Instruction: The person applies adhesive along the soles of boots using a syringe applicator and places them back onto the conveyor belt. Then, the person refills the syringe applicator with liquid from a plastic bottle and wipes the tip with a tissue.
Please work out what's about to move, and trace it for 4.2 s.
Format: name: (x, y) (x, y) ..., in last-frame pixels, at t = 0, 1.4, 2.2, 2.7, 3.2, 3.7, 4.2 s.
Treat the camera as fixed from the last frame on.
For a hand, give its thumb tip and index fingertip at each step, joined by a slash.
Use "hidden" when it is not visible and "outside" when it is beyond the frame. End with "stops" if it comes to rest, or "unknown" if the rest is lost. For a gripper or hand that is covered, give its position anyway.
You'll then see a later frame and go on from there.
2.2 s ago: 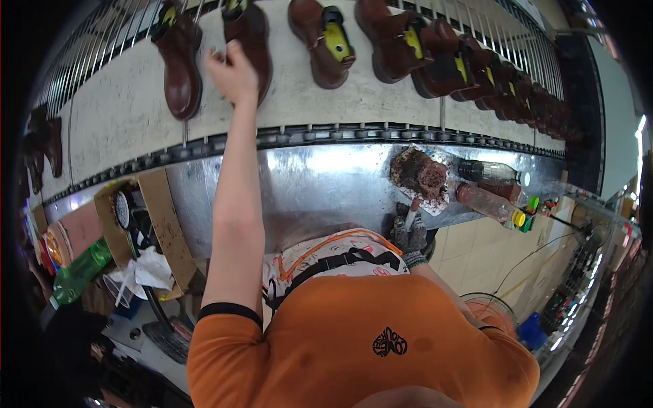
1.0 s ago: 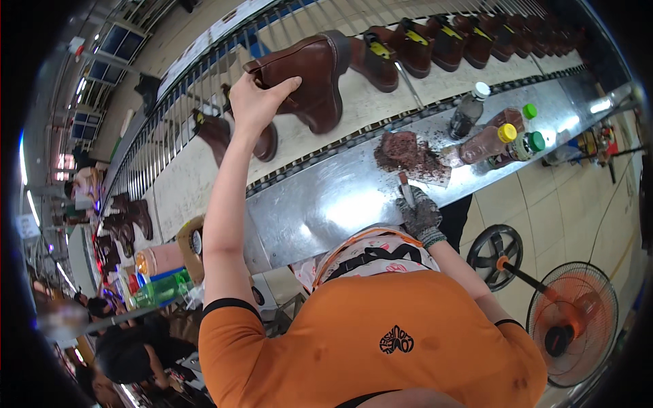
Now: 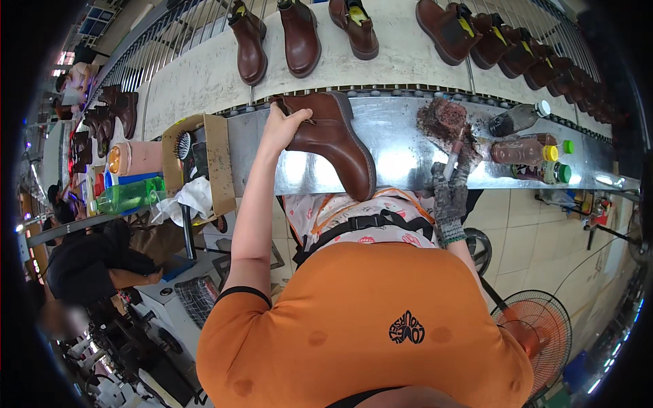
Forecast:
brown leather ankle boot: (329, 138) (328, 137) (329, 136) (310, 147) (315, 151) (298, 138) (298, 138)
syringe applicator: (453, 159) (353, 118) (355, 120) (455, 151) (443, 159) stops
left hand: (307, 109)/(288, 102) (308, 106)/(290, 97) (307, 105)/(289, 93) (278, 137)/(270, 135) (303, 129)/(299, 108) (417, 109)/(404, 87) (366, 99)/(365, 87)
right hand: (435, 175)/(454, 155) (359, 146)/(355, 130) (368, 137)/(360, 114) (443, 168)/(456, 153) (431, 165)/(438, 158) stops

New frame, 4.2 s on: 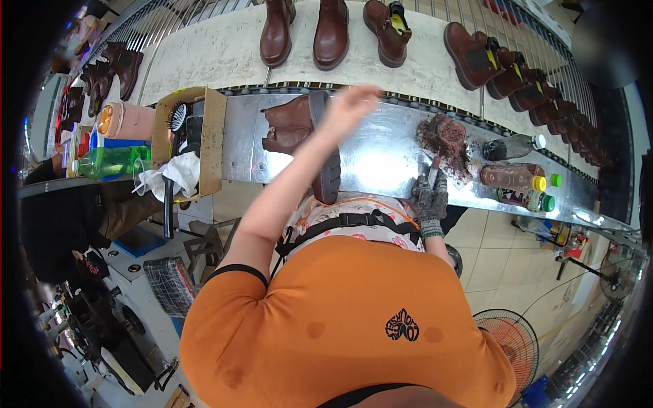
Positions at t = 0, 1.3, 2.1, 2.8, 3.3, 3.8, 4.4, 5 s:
brown leather ankle boot: (298, 128) (312, 142) (312, 143) (324, 126) (328, 127) (335, 135) (456, 22) (453, 36)
left hand: (374, 103)/(374, 91) (313, 107)/(299, 97) (294, 101)/(279, 97) (262, 72)/(274, 70) (273, 70)/(286, 79) (316, 115)/(313, 103) outside (416, 17)/outside

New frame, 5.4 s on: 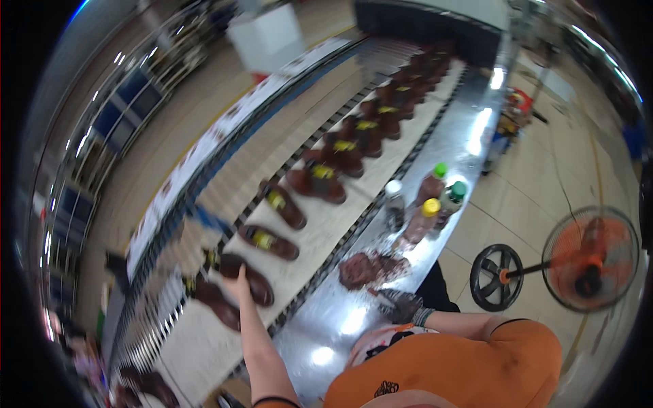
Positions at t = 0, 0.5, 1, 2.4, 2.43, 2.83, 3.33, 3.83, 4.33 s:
brown leather ankle boot: (245, 277) (261, 309) (307, 344) (299, 373) (299, 373) (301, 373) (301, 372) (285, 362) (281, 350)
syringe applicator: (382, 298) (376, 297) (383, 286) (362, 293) (357, 296) (326, 335) (325, 332) (312, 334) (326, 330)
left hand: (244, 266)/(216, 268) (258, 303)/(246, 297) (304, 343)/(288, 339) (259, 385)/(296, 374) (261, 385)/(298, 374) (266, 386)/(301, 373) (263, 385)/(301, 372) (228, 370)/(264, 367) (219, 358)/(245, 355)
right hand: (379, 309)/(379, 292) (376, 310)/(375, 292) (384, 299)/(380, 283) (390, 303)/(383, 299) (387, 306)/(378, 303) (360, 351)/(345, 342) (356, 345)/(346, 339) (333, 346)/(331, 339) (342, 334)/(345, 330)

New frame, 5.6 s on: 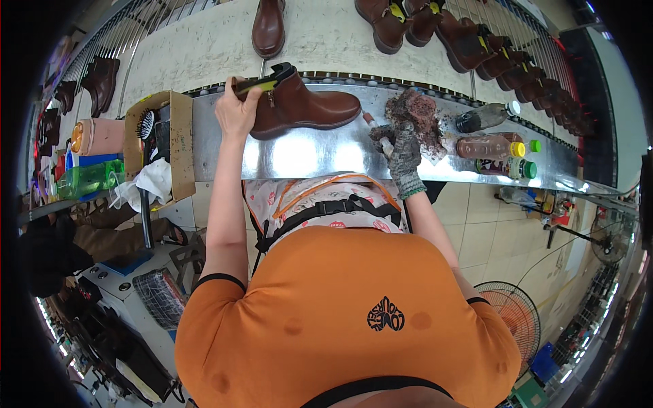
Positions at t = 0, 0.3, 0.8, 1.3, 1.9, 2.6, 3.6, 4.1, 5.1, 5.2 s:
brown leather ankle boot: (298, 105) (308, 115) (315, 124) (320, 122) (325, 114) (321, 70) (348, 10) stops
brown leather ankle boot: (268, 28) (268, 28) (268, 28) (268, 28) (268, 28) (268, 28) (285, 4) (279, 15) (287, 128) (285, 129)
syringe applicator: (375, 129) (374, 122) (356, 131) (366, 152) (377, 162) (427, 138) (408, 162) (406, 150) (406, 149) (400, 148)
left hand: (262, 85)/(243, 81) (292, 120)/(261, 111) (304, 155)/(292, 142) (317, 153)/(306, 142) (311, 132)/(316, 130) (302, 73)/(308, 73) (297, 27)/(265, 13) (292, 30)/(268, 20) (255, 78)/(271, 73) (263, 61)/(288, 66)
right hand: (383, 135)/(376, 135) (376, 132)/(369, 130) (363, 139)/(357, 139) (380, 170)/(380, 162) (389, 189)/(383, 188) (419, 155)/(433, 136) (391, 167)/(393, 161) (390, 158)/(396, 149) stops

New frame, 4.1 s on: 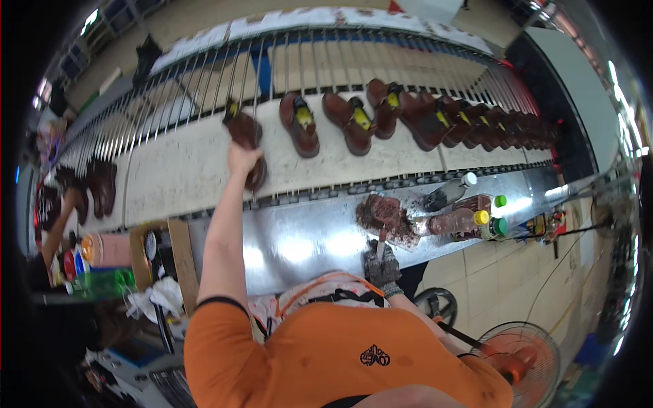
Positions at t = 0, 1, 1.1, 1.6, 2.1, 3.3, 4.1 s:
brown leather ankle boot: (246, 141) (270, 256) (269, 256) (270, 265) (270, 284) (262, 267) (247, 247)
syringe applicator: (382, 244) (379, 246) (375, 246) (380, 248) (363, 236) (308, 242) (287, 252)
left hand: (261, 151)/(238, 142) (236, 213)/(249, 203) (239, 196)/(262, 194) (219, 215)/(253, 246) (240, 239)/(271, 262) (214, 223)/(251, 248) (186, 215)/(214, 234)
right hand: (369, 255)/(373, 245) (368, 258)/(371, 247) (366, 258)/(371, 243) (377, 259)/(382, 243) (376, 264)/(373, 256) (323, 269)/(317, 265) (300, 268)/(294, 267)

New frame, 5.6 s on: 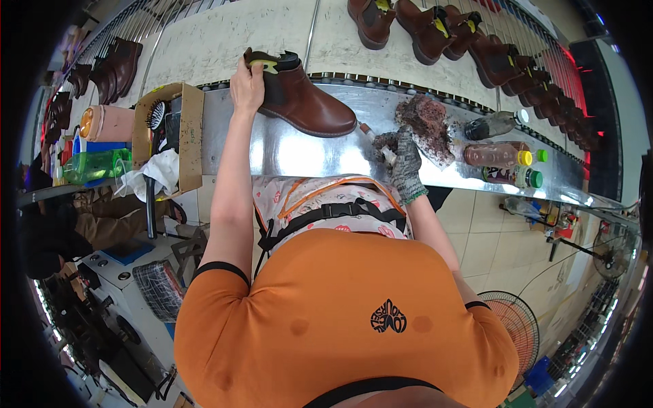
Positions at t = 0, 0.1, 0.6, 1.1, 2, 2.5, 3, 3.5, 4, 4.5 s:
brown leather ankle boot: (300, 100) (301, 102) (307, 122) (328, 134) (346, 126) (346, 117) (310, 14) (316, 11) stops
syringe applicator: (374, 139) (376, 138) (378, 128) (376, 132) (398, 167) (404, 166) (415, 153) (414, 157) stops
left hand: (260, 59)/(249, 55) (258, 66)/(245, 60) (272, 117)/(245, 114) (314, 167)/(295, 149) (342, 144)/(340, 145) (328, 123)/(340, 130) (313, 15)/(304, 18) (321, 46)/(298, 31) (333, 120)/(325, 97) (418, 133)/(434, 103)
right hand: (406, 128)/(378, 142) (403, 127)/(378, 140) (383, 138)/(379, 135) (380, 144)/(377, 139) (416, 185)/(406, 191) (427, 188)/(415, 189) (401, 161)/(408, 148) (399, 163)/(406, 153) (404, 162)/(410, 150) (405, 168)/(408, 157)

